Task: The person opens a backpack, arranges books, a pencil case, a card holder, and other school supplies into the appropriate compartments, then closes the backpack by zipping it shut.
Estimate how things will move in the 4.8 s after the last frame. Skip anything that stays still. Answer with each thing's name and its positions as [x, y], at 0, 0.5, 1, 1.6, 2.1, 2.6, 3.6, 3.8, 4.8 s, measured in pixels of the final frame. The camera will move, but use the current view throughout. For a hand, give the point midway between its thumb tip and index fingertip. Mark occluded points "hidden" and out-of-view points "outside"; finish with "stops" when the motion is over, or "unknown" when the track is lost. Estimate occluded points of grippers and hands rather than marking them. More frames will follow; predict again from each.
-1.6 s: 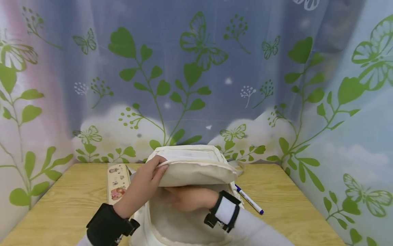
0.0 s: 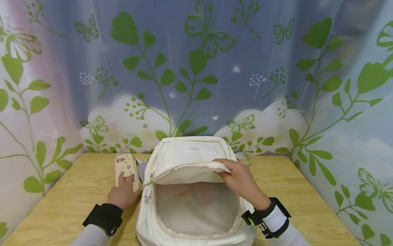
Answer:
beige cartoon pencil case: [126, 172] [117, 186] [147, 191] [197, 198] [200, 191] hidden hidden hidden hidden
left hand: [140, 179] [117, 188] unknown
right hand: [212, 165] [212, 166] [212, 166] [212, 166] [210, 169] [216, 197] [180, 188] stops

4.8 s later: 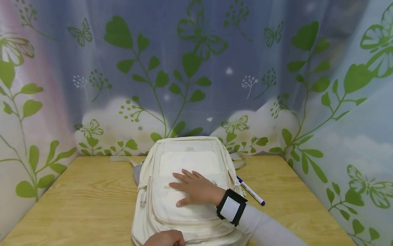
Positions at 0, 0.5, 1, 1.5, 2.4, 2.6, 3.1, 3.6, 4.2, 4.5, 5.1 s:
right hand: [176, 190] [180, 233] outside [189, 245] [242, 201] [240, 197] [232, 173] [229, 166] [227, 186] [228, 186] [235, 192]

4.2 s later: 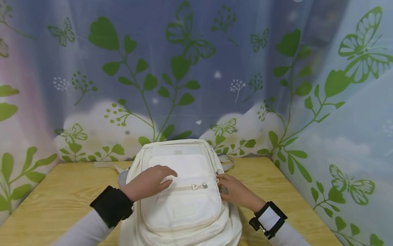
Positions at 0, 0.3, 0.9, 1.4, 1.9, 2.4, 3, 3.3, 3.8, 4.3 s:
left hand: [176, 178] [185, 178] unknown
right hand: [217, 189] [218, 189] [225, 195] [214, 222] [185, 230] [180, 227] [184, 222] [187, 221] stops

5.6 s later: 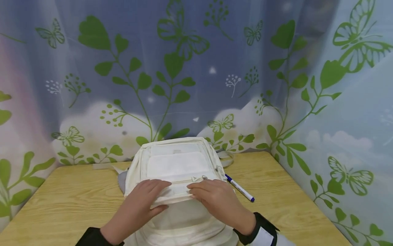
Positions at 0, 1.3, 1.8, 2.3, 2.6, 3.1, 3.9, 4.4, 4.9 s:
white marker with blue cap: [240, 189] [222, 196] hidden hidden hidden hidden hidden hidden hidden
left hand: [170, 194] [166, 170] [166, 173] [166, 186] [169, 204] [140, 183] [141, 213] [159, 228] [159, 240]
right hand: [191, 194] [233, 199] unknown

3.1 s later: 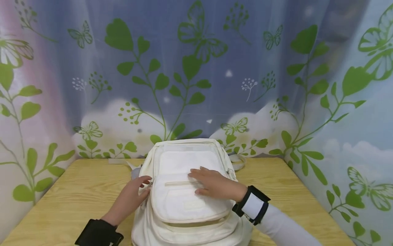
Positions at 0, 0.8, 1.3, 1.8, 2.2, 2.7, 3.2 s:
left hand: [153, 180] [154, 209] [171, 225] [171, 237] [179, 224] [176, 221] [177, 217]
right hand: [193, 181] [189, 183] [189, 183] [180, 216] [180, 234] [195, 232] [242, 204]

